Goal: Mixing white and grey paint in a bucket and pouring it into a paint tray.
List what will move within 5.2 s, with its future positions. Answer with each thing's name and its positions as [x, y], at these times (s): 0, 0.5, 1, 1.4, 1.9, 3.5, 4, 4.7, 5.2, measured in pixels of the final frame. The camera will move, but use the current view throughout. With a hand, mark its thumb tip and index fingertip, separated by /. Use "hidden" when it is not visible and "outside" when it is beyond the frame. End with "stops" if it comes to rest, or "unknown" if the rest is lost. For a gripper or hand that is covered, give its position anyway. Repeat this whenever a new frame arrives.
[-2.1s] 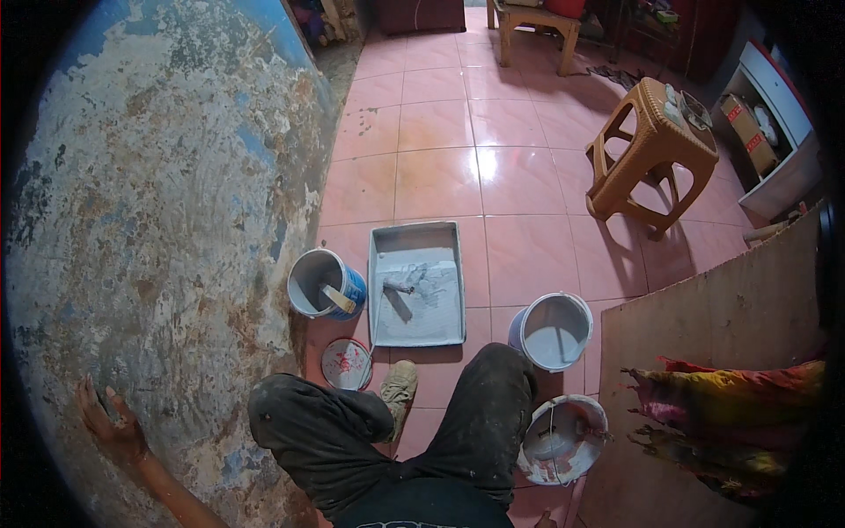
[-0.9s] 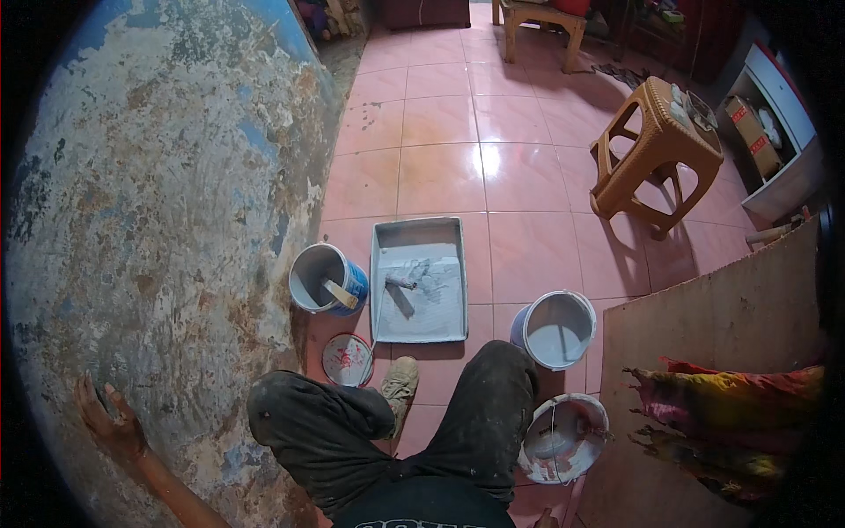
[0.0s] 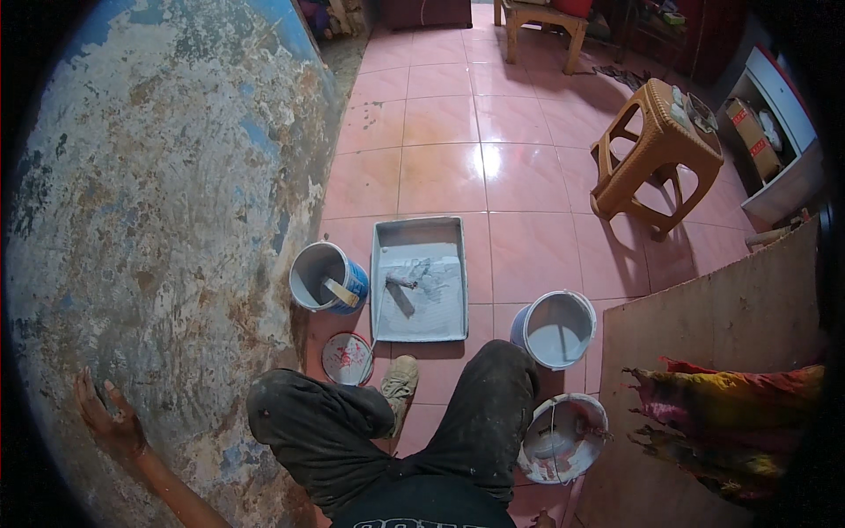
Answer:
wooden stirring stick: [338, 289] [338, 289] [338, 289] [338, 289] [338, 289] [338, 289] [338, 289] [338, 289] [319, 283]
left hand: [99, 385]/[84, 372] [100, 383]/[83, 371] [100, 384]/[84, 371] [100, 387]/[84, 374] [106, 393]/[88, 378] [267, 458]/[275, 466] [281, 459]/[280, 449] [216, 459]/[207, 452] [261, 360]/[268, 356]
right hand: [550, 506]/[538, 517] [548, 503]/[535, 516] [545, 502]/[533, 516] [543, 503]/[530, 517] [541, 509]/[530, 523] [513, 508]/[509, 516] [502, 505]/[503, 509] [331, 343]/[337, 328] [293, 295]/[294, 291]

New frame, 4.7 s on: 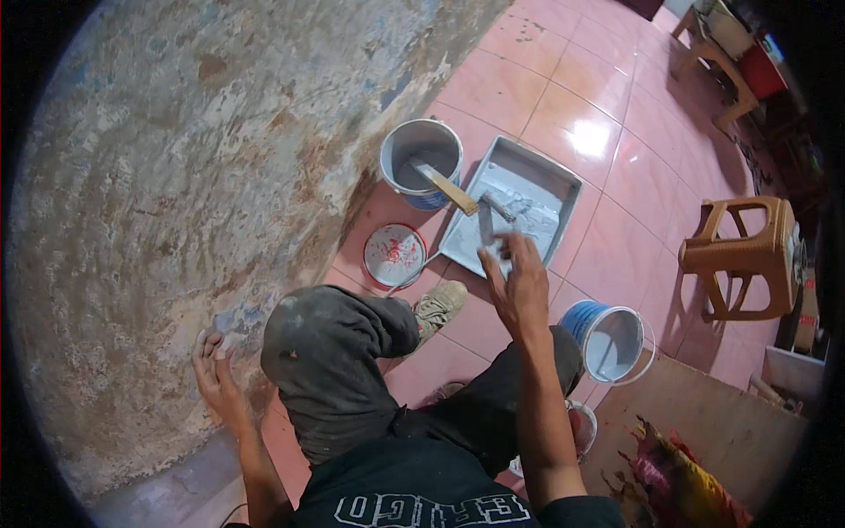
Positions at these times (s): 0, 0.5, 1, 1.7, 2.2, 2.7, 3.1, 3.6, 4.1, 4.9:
blue and red Nippon Paint bucket: [422, 164] [422, 164] [428, 155] [433, 171] [436, 170] [449, 169] [441, 166] [445, 163] stops
wooden stirring stick: [444, 185] [429, 159] [452, 172] [463, 178] [452, 183] [482, 182] [470, 203] [479, 185] [474, 194] [468, 212]
left hand: [217, 351]/[205, 334] [329, 223]/[337, 219] [399, 168]/[388, 171] [395, 182]/[381, 177] [405, 183]/[392, 171] [427, 188]/[414, 175] [430, 183]/[419, 173] [429, 183]/[420, 172] [431, 180]/[425, 167] [430, 179]/[424, 166]
right hand: [481, 255]/[498, 239] [432, 161]/[432, 157] [469, 173]/[475, 173] [473, 192]/[470, 180] [469, 217]/[465, 195] [492, 221]/[491, 198] [495, 225]/[496, 211] [496, 222]/[494, 203] [493, 226]/[492, 208] [490, 236]/[485, 218]

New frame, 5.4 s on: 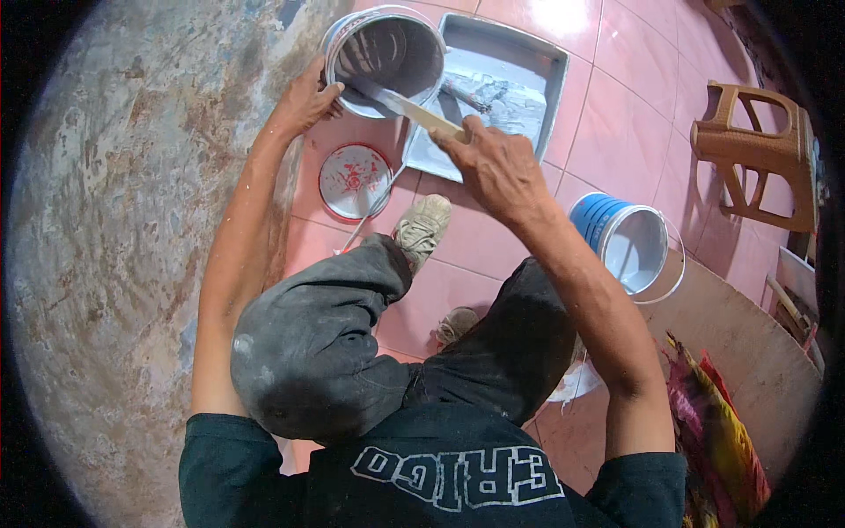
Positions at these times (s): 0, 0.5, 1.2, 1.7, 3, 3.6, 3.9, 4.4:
blue and red Nippon Paint bucket: [383, 61] [377, 58] [379, 60] [403, 55] [617, 51] [641, 53] [638, 48] [666, 45]
wooden stirring stick: [416, 114] [415, 105] [454, 78] [475, 85] [656, 154] [672, 162] [669, 156] [680, 170]
left hand: [342, 81]/[335, 65] [338, 79]/[331, 60] [353, 78]/[346, 63] [372, 65]/[366, 48] [562, 46]/[607, 33] [586, 53]/[632, 48] [581, 48]/[629, 45] [599, 58]/[651, 54]
right hand: [458, 147]/[441, 126] [459, 139]/[449, 124] [497, 134]/[494, 110] [507, 129]/[507, 108] [657, 203]/[650, 172] [672, 208]/[666, 176] [668, 205]/[660, 173] [675, 220]/[669, 186]

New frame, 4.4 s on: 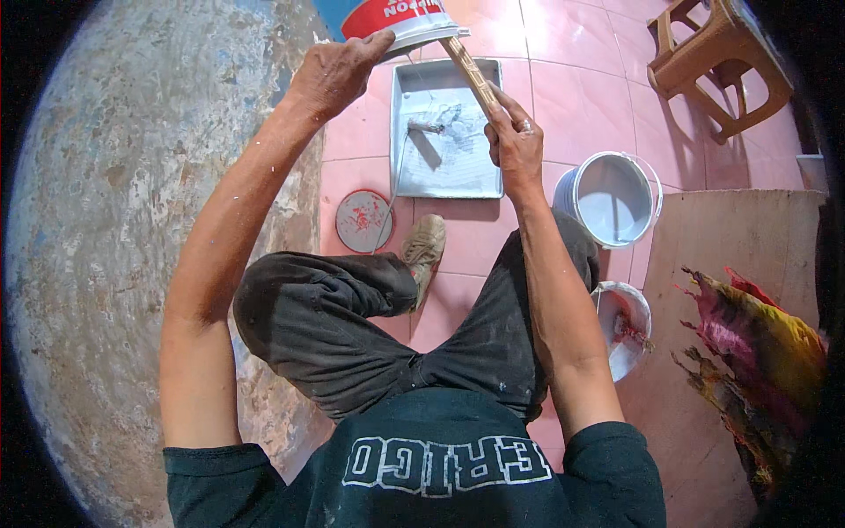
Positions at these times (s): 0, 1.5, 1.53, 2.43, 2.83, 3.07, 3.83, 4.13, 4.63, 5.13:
blue and red Nippon Paint bucket: [393, 20] outside outside outside outside outside outside stops
wooden stirring stick: [471, 73] [489, 70] [486, 70] [478, 71] stops
left hand: [365, 57]/[384, 33] [360, 46]/[365, 32] [361, 47]/[367, 33] [355, 56]/[362, 42] stops
right hand: [490, 105]/[486, 90] [505, 96]/[499, 81] [505, 97]/[499, 82] [501, 101]/[494, 85] stops

